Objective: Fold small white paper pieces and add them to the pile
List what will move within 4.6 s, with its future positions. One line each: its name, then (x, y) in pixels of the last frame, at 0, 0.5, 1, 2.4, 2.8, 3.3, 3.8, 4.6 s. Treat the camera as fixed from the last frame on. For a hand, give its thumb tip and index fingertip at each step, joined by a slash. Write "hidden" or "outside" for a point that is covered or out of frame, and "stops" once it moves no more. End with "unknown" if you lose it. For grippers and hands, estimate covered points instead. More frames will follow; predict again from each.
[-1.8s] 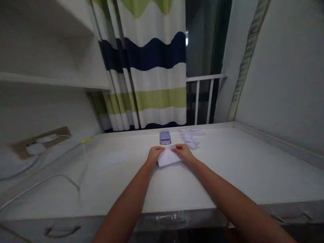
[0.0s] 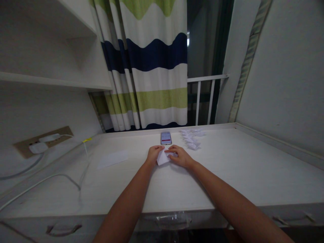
white folded paper: (163, 158) (167, 157) (168, 151) (171, 153) (169, 152) (168, 151) (167, 149) (173, 155)
left hand: (166, 147)/(165, 149) (168, 146)/(166, 144) (170, 152)/(168, 148) (170, 154)/(170, 149) (169, 153)/(168, 148) (167, 151)/(166, 146) (166, 149)/(164, 146) (171, 149)/(172, 146)
right hand: (169, 155)/(164, 152) (170, 152)/(170, 150) (171, 149)/(171, 148) (172, 148)/(172, 150) (171, 149)/(172, 151) (172, 149)/(172, 151) (172, 150)/(172, 151) (173, 147)/(175, 149)

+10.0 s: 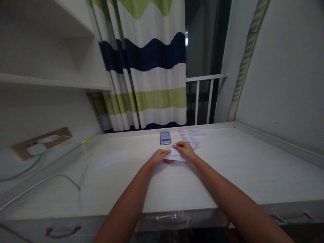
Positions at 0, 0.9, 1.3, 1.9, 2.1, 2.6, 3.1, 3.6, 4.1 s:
white folded paper: (174, 155) (175, 153) (174, 157) (167, 145) (168, 146) (168, 151) (171, 148) (170, 147) (170, 146)
left hand: (173, 151)/(172, 157) (171, 150)/(171, 148) (173, 155)/(174, 153) (164, 146)/(165, 144) (165, 147)/(166, 145) (167, 147)/(170, 148) (168, 147)/(170, 149) (166, 145)/(168, 146) (165, 145)/(166, 146)
right hand: (172, 147)/(172, 150) (174, 145)/(174, 148) (171, 148)/(171, 149) (173, 147)/(171, 141) (173, 149)/(171, 142) (172, 149)/(170, 149) (173, 146)/(173, 147) (174, 144)/(175, 146) (175, 143)/(176, 145)

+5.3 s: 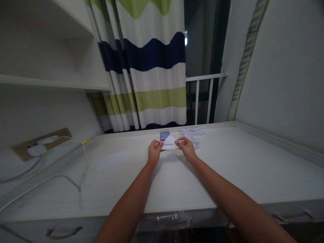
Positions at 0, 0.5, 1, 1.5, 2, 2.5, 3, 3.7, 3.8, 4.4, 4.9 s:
left hand: (164, 142)/(160, 144) (170, 147)/(167, 143) (169, 147)/(167, 146) (170, 149)/(168, 147) (168, 148)/(167, 147) (166, 146)/(168, 145) (164, 145)/(165, 144) (169, 151)/(168, 147) (168, 150)/(168, 147) stops
right hand: (175, 141)/(177, 142) (173, 144)/(175, 145) (171, 147)/(172, 145) (171, 149)/(171, 149) (173, 148)/(171, 147) (174, 147)/(173, 146) (176, 147)/(174, 142) (174, 150)/(172, 146) (174, 150)/(173, 146) (176, 148)/(175, 144) (175, 148)/(175, 144)

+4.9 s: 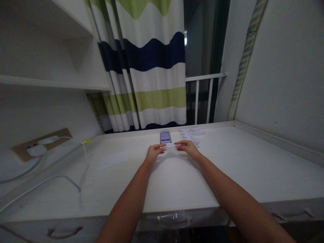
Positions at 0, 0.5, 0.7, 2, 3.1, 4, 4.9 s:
white folded paper: (170, 146) (171, 146) (170, 147) (171, 156) (172, 156) (170, 148) (171, 148)
left hand: (167, 148)/(166, 145) (166, 148)/(166, 145) (167, 148)/(166, 147) (170, 153)/(171, 153) (170, 152)/(171, 153) (166, 146)/(165, 147) (172, 149)/(171, 148)
right hand: (175, 147)/(174, 144) (176, 146)/(176, 144) (175, 146)/(174, 145) (172, 152)/(172, 153) (173, 152)/(173, 153) (175, 145)/(175, 147) (173, 145)/(177, 139)

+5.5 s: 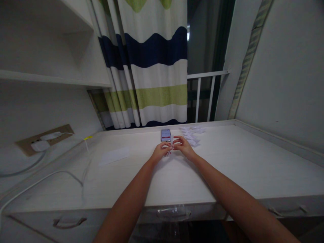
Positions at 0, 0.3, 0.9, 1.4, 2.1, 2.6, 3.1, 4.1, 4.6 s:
right hand: (172, 146)/(174, 138) (172, 147)/(172, 140) (174, 147)/(172, 143) (175, 148)/(173, 146) (175, 146)/(173, 142) (174, 145)/(171, 143) (173, 144)/(173, 145) (173, 143)/(173, 145) (172, 144)/(176, 144)

